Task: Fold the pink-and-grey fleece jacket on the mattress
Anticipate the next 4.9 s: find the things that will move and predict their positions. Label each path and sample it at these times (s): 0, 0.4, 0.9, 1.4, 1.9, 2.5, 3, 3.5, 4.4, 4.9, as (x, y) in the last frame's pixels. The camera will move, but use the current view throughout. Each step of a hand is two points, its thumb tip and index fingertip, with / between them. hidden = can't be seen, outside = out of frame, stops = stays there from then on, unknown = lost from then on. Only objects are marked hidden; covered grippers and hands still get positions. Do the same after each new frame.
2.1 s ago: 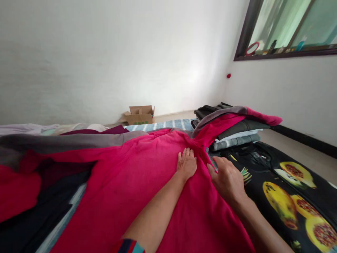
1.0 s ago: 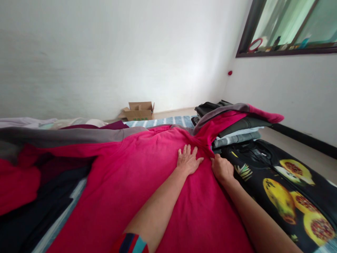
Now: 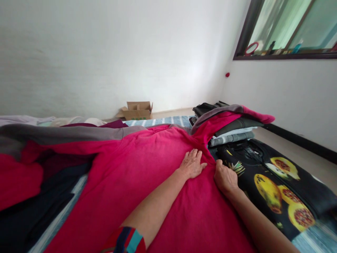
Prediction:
pink-and-grey fleece jacket: (154, 186) (154, 187) (150, 185) (156, 175) (151, 180) (151, 178) (152, 176) (154, 177) (157, 173) (153, 172)
left hand: (207, 163)/(202, 153) (209, 169)/(202, 154) (196, 161)/(197, 155) (164, 148)/(162, 143) (165, 150)/(162, 144) (166, 149)/(157, 141) (165, 149)/(155, 143) stops
right hand: (220, 168)/(217, 169) (219, 168)/(216, 169) (201, 163)/(198, 159) (169, 131)/(169, 134) (150, 134)/(152, 132) (154, 125)/(155, 123) (167, 124)/(168, 123) (171, 127)/(173, 127) (164, 138)/(168, 132) (171, 139)/(176, 138)

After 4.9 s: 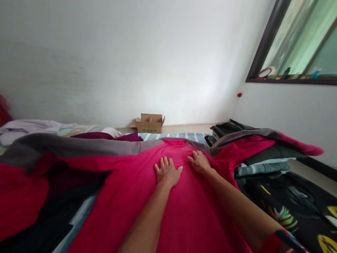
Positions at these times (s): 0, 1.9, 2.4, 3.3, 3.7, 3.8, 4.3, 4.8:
pink-and-grey fleece jacket: (166, 197) (166, 201) (168, 201) (171, 213) (172, 215) (172, 215) (179, 216) (179, 216)
right hand: (189, 157)/(193, 156) (193, 165)/(196, 163) (193, 164)/(197, 163) stops

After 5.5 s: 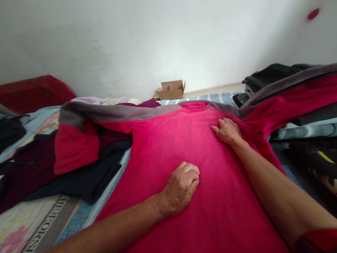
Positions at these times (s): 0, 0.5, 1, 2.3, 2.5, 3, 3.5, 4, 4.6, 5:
left hand: (199, 178)/(200, 187) (197, 179)/(198, 183) (195, 181)/(197, 183) (203, 194)/(199, 172) (204, 194)/(197, 168) (205, 196)/(195, 166) stops

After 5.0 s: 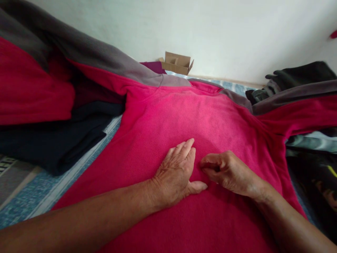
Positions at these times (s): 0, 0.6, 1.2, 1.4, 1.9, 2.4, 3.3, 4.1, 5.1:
right hand: (207, 173)/(206, 178) (206, 173)/(205, 175) (208, 172)/(206, 172) (208, 174)/(207, 173) (212, 180)/(205, 182) (212, 181)/(208, 185) (210, 181)/(205, 179) (211, 182)/(208, 184) (211, 174)/(218, 178)

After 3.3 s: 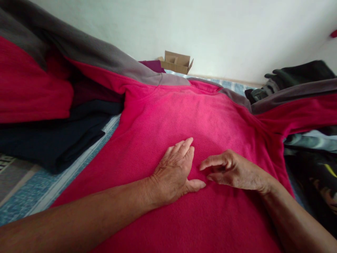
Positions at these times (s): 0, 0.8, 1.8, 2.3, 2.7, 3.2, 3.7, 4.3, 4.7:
left hand: (201, 183)/(195, 151) (201, 183)/(195, 150) (201, 183)/(194, 151) (200, 182)/(195, 150) (201, 182)/(195, 150) (200, 182)/(194, 150) (201, 181)/(201, 154) (201, 182)/(201, 182) (204, 186)/(203, 162)
right hand: (208, 179)/(203, 178) (209, 180)/(206, 182) (209, 172)/(216, 177) (206, 169)/(209, 167) (207, 168)/(208, 168) (206, 169)/(207, 167) (217, 143)/(215, 146) stops

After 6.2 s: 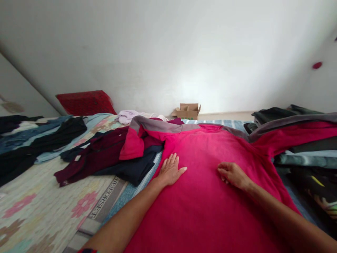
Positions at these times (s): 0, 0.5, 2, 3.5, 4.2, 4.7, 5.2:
pink-and-grey fleece jacket: (209, 179) (207, 177) (208, 177) (203, 176) (202, 168) stops
left hand: (187, 168)/(180, 157) (166, 152)/(168, 150) (169, 166)/(165, 169) (160, 182)/(159, 187) (206, 169)/(206, 173) (235, 156)/(237, 157) (236, 158)/(239, 158)
right hand: (218, 170)/(218, 174) (181, 174)/(181, 168) (171, 183)/(172, 168) (171, 216)/(175, 191) (247, 200)/(244, 187) stops

